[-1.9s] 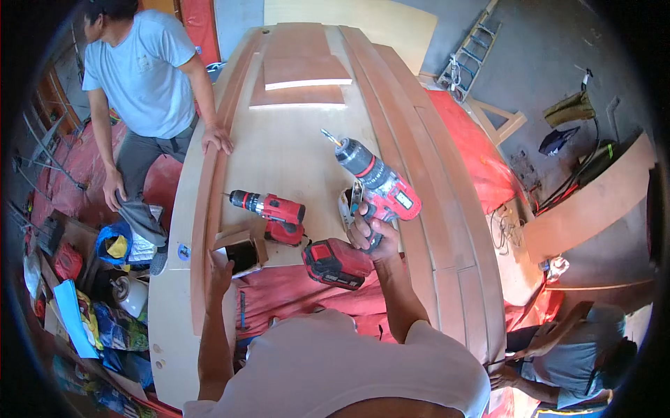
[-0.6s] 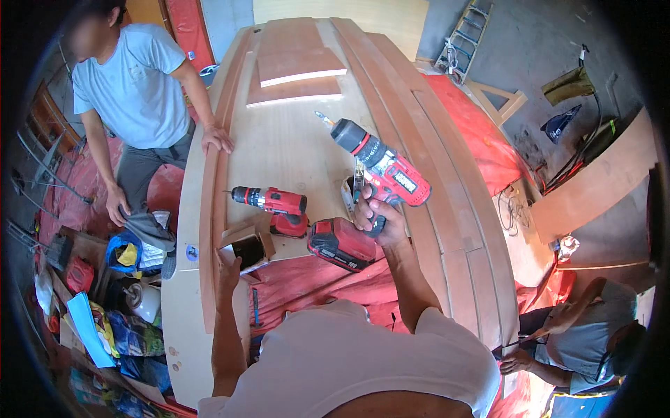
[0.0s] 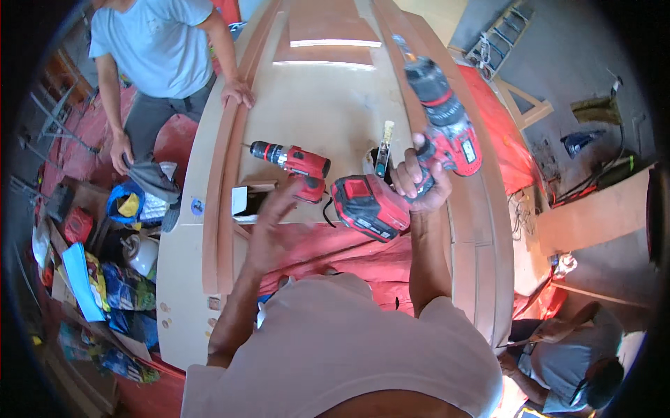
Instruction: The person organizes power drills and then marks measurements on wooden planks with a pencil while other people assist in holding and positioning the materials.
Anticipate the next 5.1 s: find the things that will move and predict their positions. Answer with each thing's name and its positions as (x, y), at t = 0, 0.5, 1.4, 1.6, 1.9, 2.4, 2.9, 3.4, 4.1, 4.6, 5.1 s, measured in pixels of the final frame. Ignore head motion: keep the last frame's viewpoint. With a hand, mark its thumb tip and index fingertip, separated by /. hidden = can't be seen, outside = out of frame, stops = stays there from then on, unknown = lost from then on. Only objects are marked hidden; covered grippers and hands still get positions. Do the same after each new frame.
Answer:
red cordless drill with grey collar and twist bit: (427, 157) (416, 162) (420, 163) (420, 163) (420, 174) (368, 189) (365, 190) (357, 188) (396, 203) (381, 158) (382, 142)
left hand: (313, 225)/(301, 184) (356, 235)/(351, 196) (326, 204)/(316, 178) (321, 208)/(310, 179) (289, 222)/(294, 177) (328, 136)/(330, 138) (340, 154)/(339, 139) (335, 153)/(331, 137) (247, 251)/(246, 246) (264, 273)/(262, 267) (261, 294)/(258, 287)
right hand: (438, 160)/(409, 130) (440, 154)/(415, 130) (419, 149)/(399, 130) (416, 149)/(394, 131) (417, 174)/(394, 149) (366, 187)/(343, 165) (359, 186)/(344, 171) (358, 178)/(340, 158) (387, 213)/(390, 209) (368, 157)/(375, 152) (370, 143)/(374, 143)

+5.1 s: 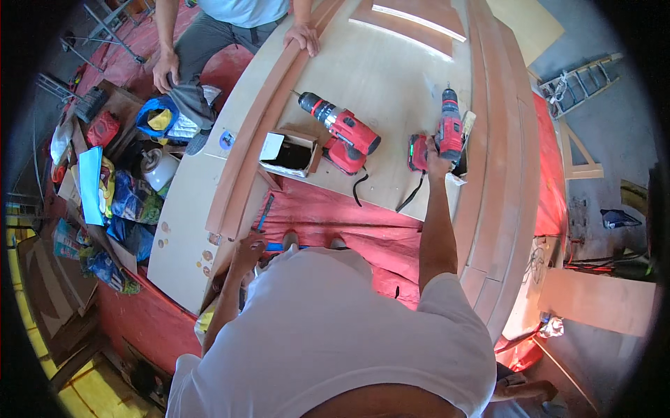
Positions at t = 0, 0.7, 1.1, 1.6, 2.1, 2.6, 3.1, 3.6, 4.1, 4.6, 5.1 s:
red cordless drill with black chuck: (343, 133) (346, 136) (368, 118) (394, 107) (393, 114) stops
pair of dark screws: hidden hidden hidden hidden hidden hidden (303, 148) (297, 142) (299, 135) (392, 281) (442, 366)
small bunch of dark screws: hidden hidden hidden hidden hidden hidden hidden hidden (297, 147) (333, 209) (362, 259)
left hand: (265, 244)/(265, 236) (272, 221)/(274, 216) (256, 248)/(255, 245) (258, 239)/(257, 233) (279, 151)/(260, 129) (261, 150)/(258, 147) (260, 161)/(254, 153) (263, 188)/(273, 185) (288, 132)/(302, 129) (299, 148)/(305, 151) (376, 253)/(375, 260)
right hand: (428, 135)/(432, 137) (351, 150)/(360, 134) (358, 128)/(367, 122) (385, 112)/(398, 111) (311, 160)/(307, 154) (305, 150)/(307, 152) (312, 153)/(312, 155) (306, 140)/(306, 137) (307, 135)/(307, 132) (333, 155)/(330, 149) (439, 366)/(444, 364)

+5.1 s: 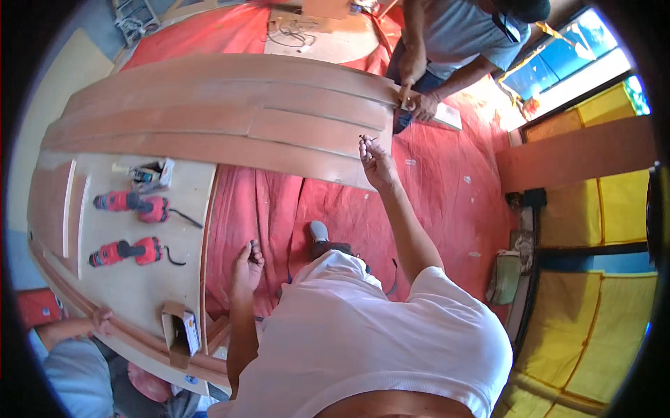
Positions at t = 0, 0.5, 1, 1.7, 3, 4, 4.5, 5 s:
pair of dark screws: (366, 138) (351, 115) (359, 111) (361, 112) hidden (231, 221) hidden hidden
small bunch of dark screws: (254, 254) (264, 236) (266, 214) (262, 235) (234, 243) (229, 228) (207, 249) hidden
left hand: (246, 242)/(253, 240) (257, 225)/(264, 225) (263, 198)/(269, 200) (257, 221)/(264, 222) (227, 232)/(233, 230) (224, 223)/(226, 219) (192, 245)/(194, 241) (256, 216)/(261, 209)
right hand: (369, 140)/(366, 135) (354, 118)/(353, 118) (365, 132)/(368, 127) (373, 109)/(374, 106) (355, 119)/(351, 114) (230, 226)/(228, 223) (258, 198)/(252, 193) (286, 183)/(283, 182)

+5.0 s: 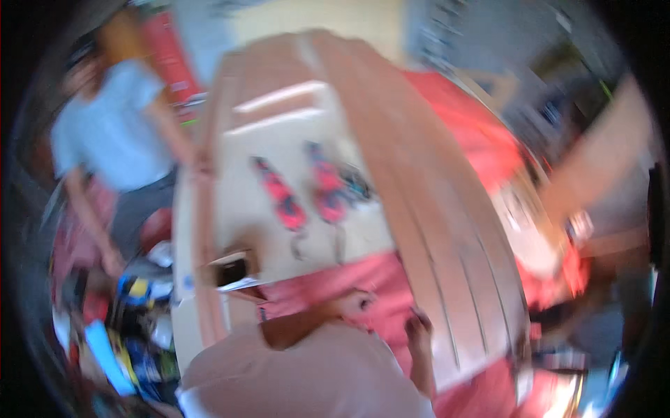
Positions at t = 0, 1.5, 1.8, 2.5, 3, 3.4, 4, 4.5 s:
short wooden plank: (488, 300) (488, 300) (488, 300) (483, 289) (497, 286) (457, 280) (445, 254) (437, 251)
left hand: (371, 301)/(377, 300) (346, 295)/(351, 296) (349, 293)/(353, 295) (342, 290)/(345, 292) (333, 297)/(338, 300) (391, 296)/(393, 295) (435, 279)/(436, 272) (456, 294)/(452, 282)
right hand: (412, 313)/(411, 309) (436, 259)/(437, 256) (444, 256)/(445, 253) (469, 284)/(487, 268) (481, 290)/(500, 274) (449, 283)/(471, 272) (439, 246)/(463, 239) (456, 256)/(455, 254)

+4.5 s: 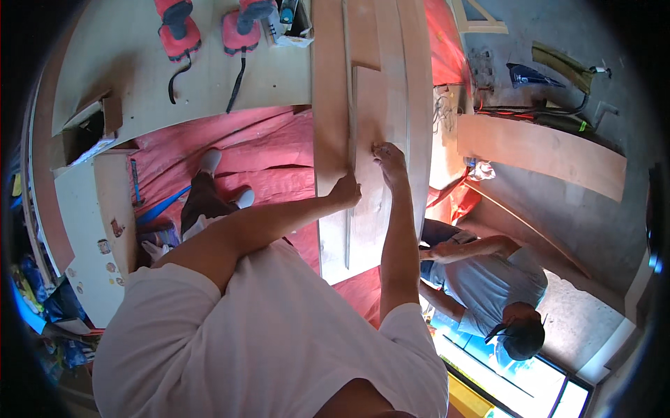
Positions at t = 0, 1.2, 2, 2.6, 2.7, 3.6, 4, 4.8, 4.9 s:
left hand: (360, 190)/(361, 176) (356, 181)/(361, 172) (269, 194)/(274, 191) (261, 182)/(267, 180) (251, 183)/(256, 183) (245, 154)/(243, 163) (242, 154)/(243, 164) (252, 144)/(253, 148) (254, 144)/(254, 148)
right hand: (381, 155)/(380, 152) (362, 165)/(368, 161) (363, 171)/(375, 167) (387, 175)/(382, 176) (360, 170)/(364, 170) (364, 162)/(365, 164) stops

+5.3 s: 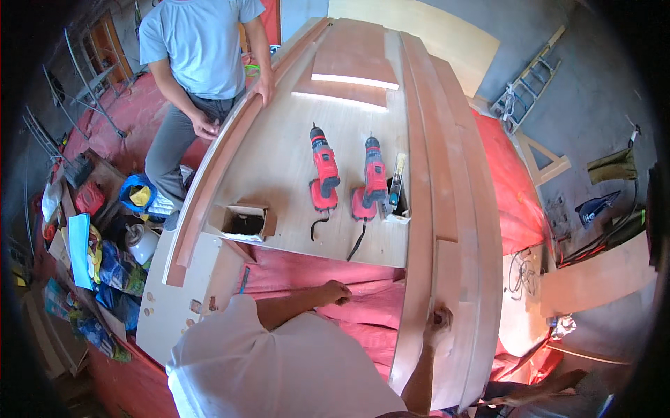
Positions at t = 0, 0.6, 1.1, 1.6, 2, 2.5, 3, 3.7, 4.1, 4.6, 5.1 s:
left hand: (351, 292)/(345, 297) (349, 289)/(349, 293) (347, 286)/(350, 290) (349, 282)/(354, 282) (348, 284)/(352, 286) (346, 282)/(351, 283) (349, 282)/(355, 284) (351, 280)/(356, 282) (356, 284)/(359, 286) (346, 286)/(351, 287) (350, 290)/(352, 294)
right hand: (432, 310)/(436, 312) (434, 313)/(437, 312) (434, 310)/(438, 312) (441, 309)/(443, 310) (443, 311)/(443, 314) (442, 308)/(444, 307) (442, 307)/(445, 304) (434, 303)/(438, 298) (434, 305)/(441, 302) stops

